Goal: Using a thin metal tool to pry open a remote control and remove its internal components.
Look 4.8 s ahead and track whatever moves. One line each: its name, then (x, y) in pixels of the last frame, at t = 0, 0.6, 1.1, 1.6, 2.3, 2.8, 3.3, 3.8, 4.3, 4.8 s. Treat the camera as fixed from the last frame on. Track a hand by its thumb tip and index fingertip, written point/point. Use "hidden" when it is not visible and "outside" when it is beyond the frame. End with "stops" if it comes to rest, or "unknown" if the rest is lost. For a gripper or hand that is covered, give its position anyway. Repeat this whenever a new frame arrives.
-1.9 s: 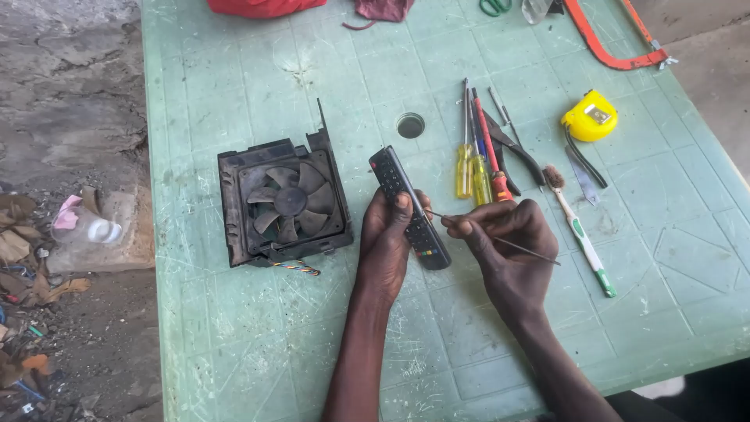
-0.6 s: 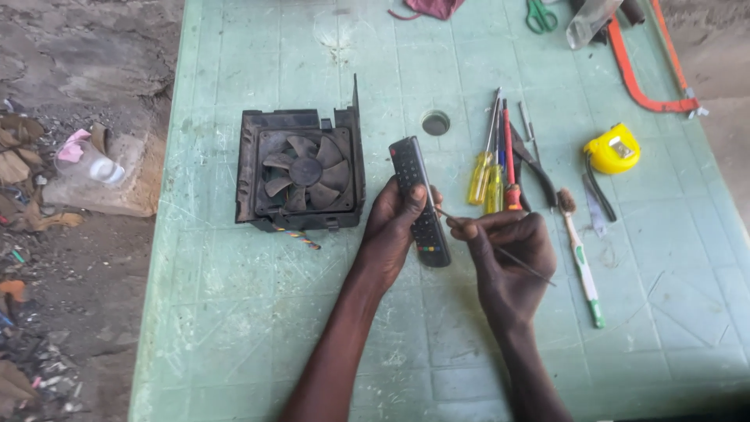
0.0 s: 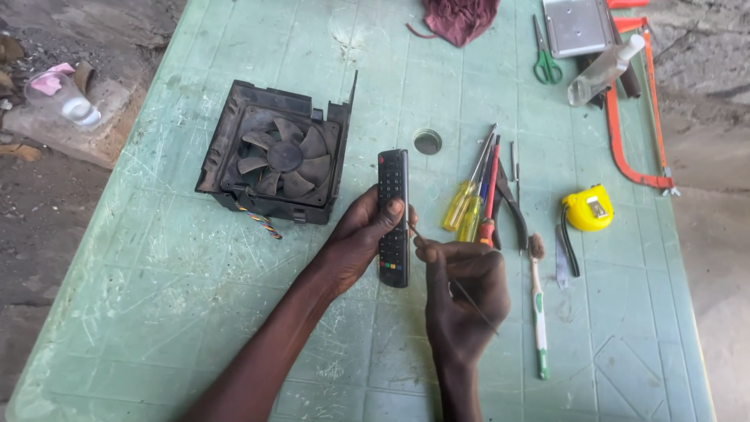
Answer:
black remote control: (394, 218) (398, 223) (398, 220) (397, 224) (395, 228) (397, 230) (402, 230) stops
thin metal pry tool: (455, 281) (455, 294) (443, 303) (447, 302) (445, 296) (434, 305) (430, 317) (426, 311) (448, 311) (430, 299)
left hand: (402, 202)/(409, 211) (405, 205)/(411, 219) (408, 206)/(412, 214) (407, 202)/(409, 214) (402, 198)/(408, 216) (402, 198)/(411, 216) (414, 204)/(417, 219) (415, 208)/(419, 222) stops
right hand: (431, 246)/(445, 270) (422, 248)/(445, 282) (417, 251)/(436, 286) (414, 257)/(436, 287) (411, 258)/(435, 289) (401, 258)/(421, 293) (404, 268)/(421, 307) (405, 258)/(416, 295) (424, 256)/(442, 301) (416, 244)/(420, 280)

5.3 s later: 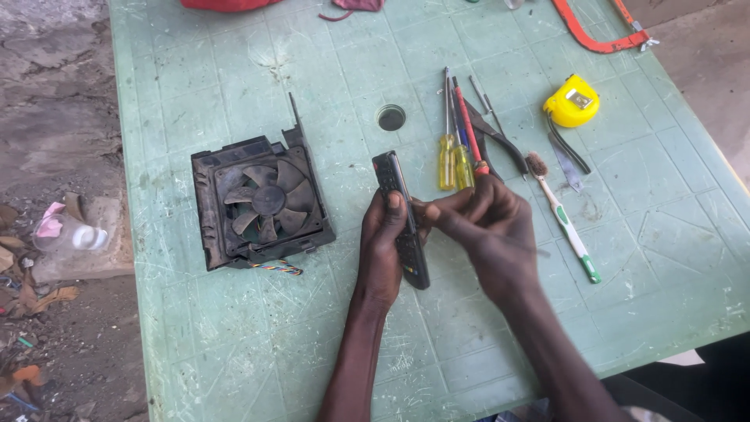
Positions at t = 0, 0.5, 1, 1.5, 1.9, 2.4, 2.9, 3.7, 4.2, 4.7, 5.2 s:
black remote control: (402, 219) (407, 219) (413, 222) (416, 222) (418, 222) (417, 227) (422, 226) (421, 228) (407, 229) (406, 222) (402, 219)
thin metal pry tool: (484, 230) (449, 270) (498, 238) (483, 250) (476, 254) (501, 221) (488, 250) (516, 225) (487, 220) (494, 232) (486, 256)
left hand: (399, 195)/(415, 202) (410, 198)/(419, 200) (439, 216)/(427, 205) (448, 212)/(436, 204) (448, 216)/(434, 202) (440, 228)/(432, 209) (450, 212)/(442, 202) (442, 234)/(434, 206) (428, 222)/(410, 174) (414, 210)/(404, 168) (402, 206)/(394, 161)
right hand: (426, 211)/(460, 225) (421, 227)/(440, 261) (439, 217)/(482, 231) (439, 212)/(465, 239) (435, 224)/(461, 252) (452, 210)/(485, 218) (434, 213)/(466, 241) (443, 219)/(485, 226) (434, 213)/(471, 219) (436, 215)/(475, 225) (428, 236)/(461, 249)

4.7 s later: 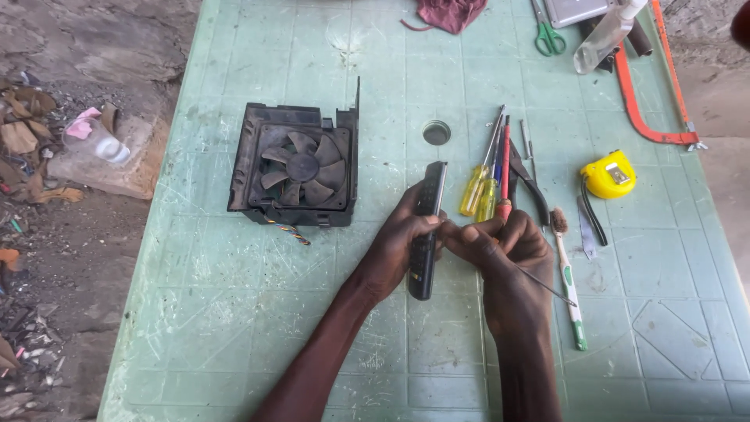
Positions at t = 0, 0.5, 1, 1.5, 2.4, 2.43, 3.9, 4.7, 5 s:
black remote control: (428, 231) (425, 227) (415, 216) stops
thin metal pry tool: (512, 264) (499, 283) (476, 301) (461, 308) (472, 300) (470, 300) (468, 314) (456, 330) (444, 332)
left hand: (441, 221)/(441, 181) (431, 214)/(435, 172) (425, 200)/(423, 166) (402, 190)/(418, 177) (402, 192)/(420, 181) (401, 192)/(420, 180) (402, 188)/(421, 186) stops
right hand: (463, 231)/(496, 252) (450, 247)/(478, 269) (436, 261)/(466, 292) (422, 264)/(448, 297) (422, 263)/(456, 293) (421, 263)/(456, 292) (429, 270)/(455, 306) (424, 280)/(448, 320) (423, 276)/(442, 323)

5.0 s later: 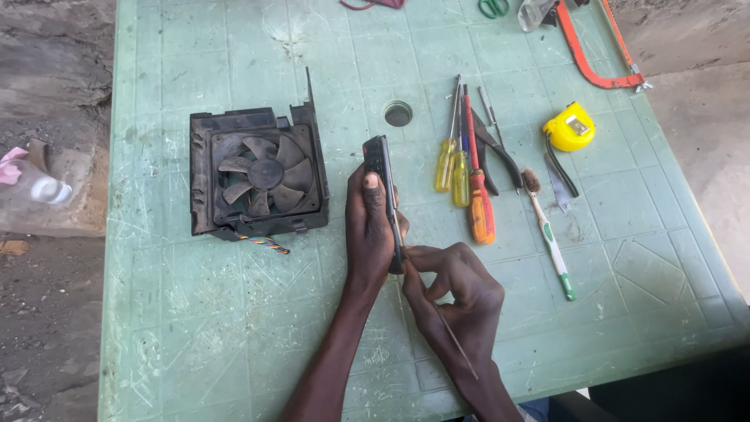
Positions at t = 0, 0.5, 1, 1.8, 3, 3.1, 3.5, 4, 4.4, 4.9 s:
black remote control: (388, 205) (392, 206) (395, 213) (411, 216) (423, 217) (421, 216) (422, 216) (422, 214) (427, 217) (426, 219)
thin metal pry tool: (441, 314) (428, 320) (475, 271) (464, 268) (507, 246) (496, 247) (488, 251) (476, 254) (513, 215) (504, 241)
left hand: (369, 179)/(390, 174) (377, 179)/(389, 169) (378, 183)/(397, 164) (405, 190)/(411, 178) (439, 206)/(423, 171) (438, 207)/(421, 171) (442, 208)/(419, 166) (435, 207)/(412, 163) (443, 217)/(420, 169) (441, 208)/(420, 172)
right hand: (410, 262)/(437, 306) (408, 267)/(431, 313) (434, 264)/(469, 270) (427, 225)/(454, 257) (447, 212)/(484, 234) (446, 210)/(478, 236) (443, 212)/(468, 239) (441, 210)/(459, 241) (456, 196)/(491, 210) (445, 211)/(482, 230)

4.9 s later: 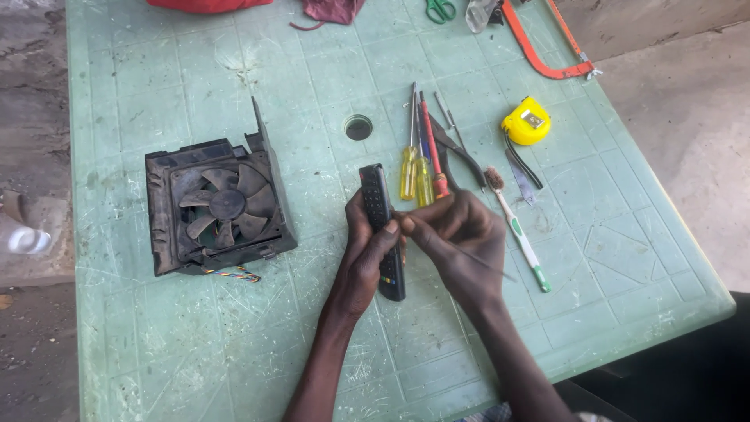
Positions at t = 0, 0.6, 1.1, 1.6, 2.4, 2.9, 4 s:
black remote control: (383, 231) (348, 171) (338, 156) (329, 153) (320, 154) (328, 153) (335, 155)
thin metal pry tool: (455, 246) (411, 171) (393, 160) (384, 172) (373, 192) (394, 165) (395, 161)
left hand: (392, 220)/(375, 185) (338, 142)/(332, 132) (309, 125)/(320, 128) (302, 122)/(314, 127) (327, 131)/(323, 126) (309, 122)/(324, 123) (312, 123)/(337, 120)
right hand: (395, 223)/(433, 237) (364, 150)/(370, 155) (343, 140)/(355, 146) (338, 155)/(349, 162) (339, 161)/(353, 179) (348, 151)/(364, 159) (342, 144)/(370, 154)

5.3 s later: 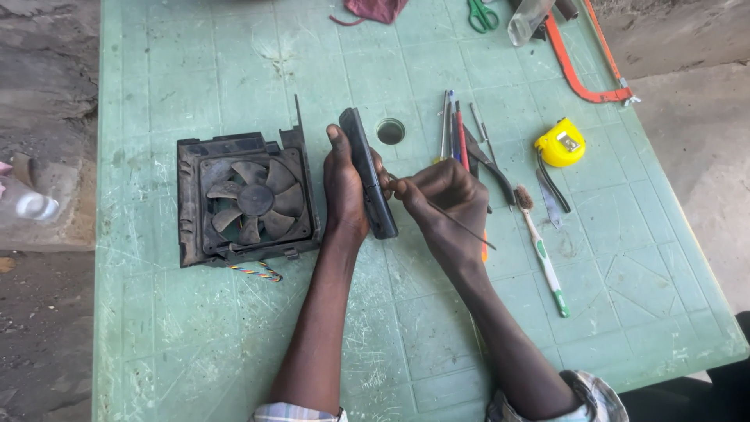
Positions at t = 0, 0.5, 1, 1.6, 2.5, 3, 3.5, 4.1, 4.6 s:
black remote control: (368, 173) (366, 175) (369, 184) (380, 247) (391, 248) (391, 242) (392, 254) (403, 279) (401, 296)
thin metal pry tool: (441, 211) (429, 224) (426, 244) (455, 314) (467, 287) (452, 301) (469, 277) (479, 294) (472, 288)
left hand: (331, 126)/(380, 168) (326, 131)/(375, 162) (333, 139)/(380, 177) (350, 200)/(389, 227) (361, 198)/(403, 236) (355, 200)/(399, 230) (363, 202)/(400, 229) (429, 290)/(367, 200) (423, 301)/(397, 219)
right hand: (388, 180)/(407, 194) (384, 197)/(403, 209) (386, 210)/(404, 224) (392, 283)/(427, 298) (399, 269)/(431, 277) (404, 258)/(430, 281) (406, 251)/(437, 268) (421, 272)/(455, 284) (416, 281)/(448, 286)

